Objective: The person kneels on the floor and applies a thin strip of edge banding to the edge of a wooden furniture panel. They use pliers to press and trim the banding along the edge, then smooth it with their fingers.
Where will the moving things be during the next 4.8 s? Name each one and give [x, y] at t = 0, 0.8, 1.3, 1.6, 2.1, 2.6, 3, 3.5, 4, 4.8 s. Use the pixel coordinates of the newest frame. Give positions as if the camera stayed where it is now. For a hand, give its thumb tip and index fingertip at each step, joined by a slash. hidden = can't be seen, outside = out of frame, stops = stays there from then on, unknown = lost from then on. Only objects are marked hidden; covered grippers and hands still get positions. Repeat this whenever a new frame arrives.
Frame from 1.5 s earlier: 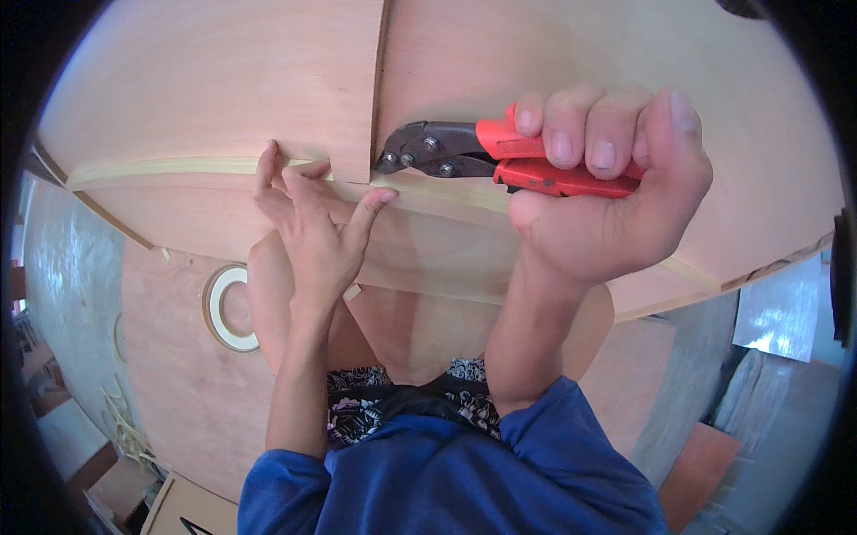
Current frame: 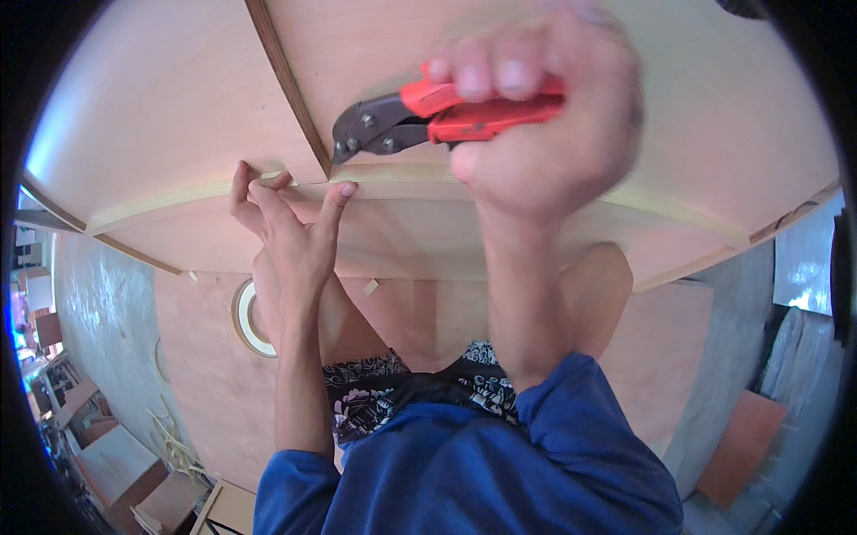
red-handled metal snips: [435, 116] [419, 146] [554, 274] [454, 294] [415, 291] [409, 301] [425, 302] [405, 308] [455, 304] [455, 304]
left hand: [347, 183]/[281, 179] [350, 184]/[281, 179] [322, 193]/[280, 177] [315, 183]/[275, 178] [305, 192]/[267, 184] [291, 197]/[271, 180] [312, 196]/[319, 177] [308, 164]/[317, 160] [321, 172]/[331, 165] [261, 214]/[242, 221]
right hand: [533, 43]/[519, 88] [573, 88]/[532, 105] [689, 333]/[666, 256] [447, 337]/[435, 242] [412, 340]/[398, 263] [394, 314]/[397, 290] [399, 307]/[419, 305] [395, 331]/[390, 285] [423, 329]/[409, 282] [351, 174]/[355, 166]

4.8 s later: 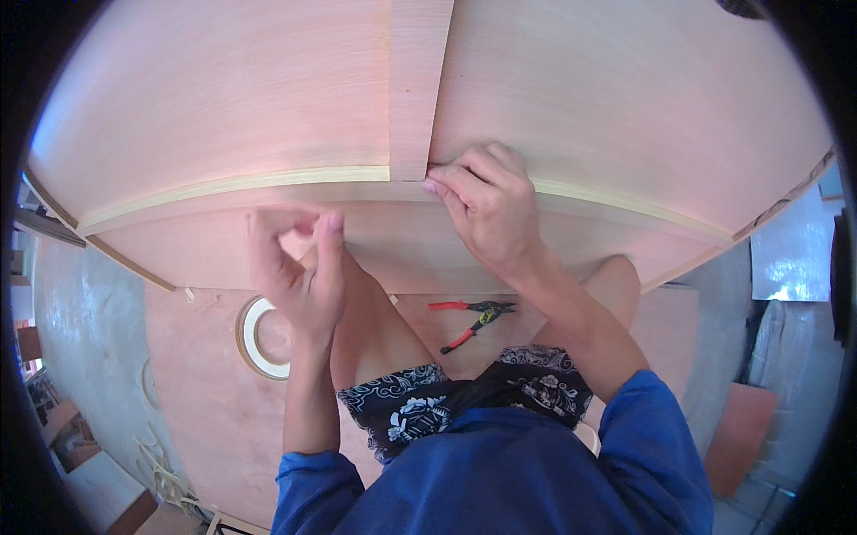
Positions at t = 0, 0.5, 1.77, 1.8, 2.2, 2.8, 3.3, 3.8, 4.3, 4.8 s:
red-handled metal snips: [477, 316] [477, 316] [477, 316] [477, 316] [477, 316] [477, 316] [476, 314] [476, 321] [476, 322] [561, 369]
left hand: [337, 215]/[313, 221] [413, 193]/[386, 153] [399, 201]/[388, 157] [397, 199]/[386, 157] [429, 184]/[429, 175] [431, 180]/[413, 182] [439, 170]/[432, 172] [432, 178]/[427, 178] [422, 207]/[406, 180] [369, 206]/[424, 176]
right hand: [431, 184]/[437, 176] [440, 168]/[449, 170] [448, 175]/[468, 189] [450, 175]/[469, 189] [443, 180]/[460, 190] [443, 340]/[449, 318] [444, 313]/[458, 318] [444, 309]/[449, 319] [466, 302]/[457, 310] [548, 415]/[493, 368]

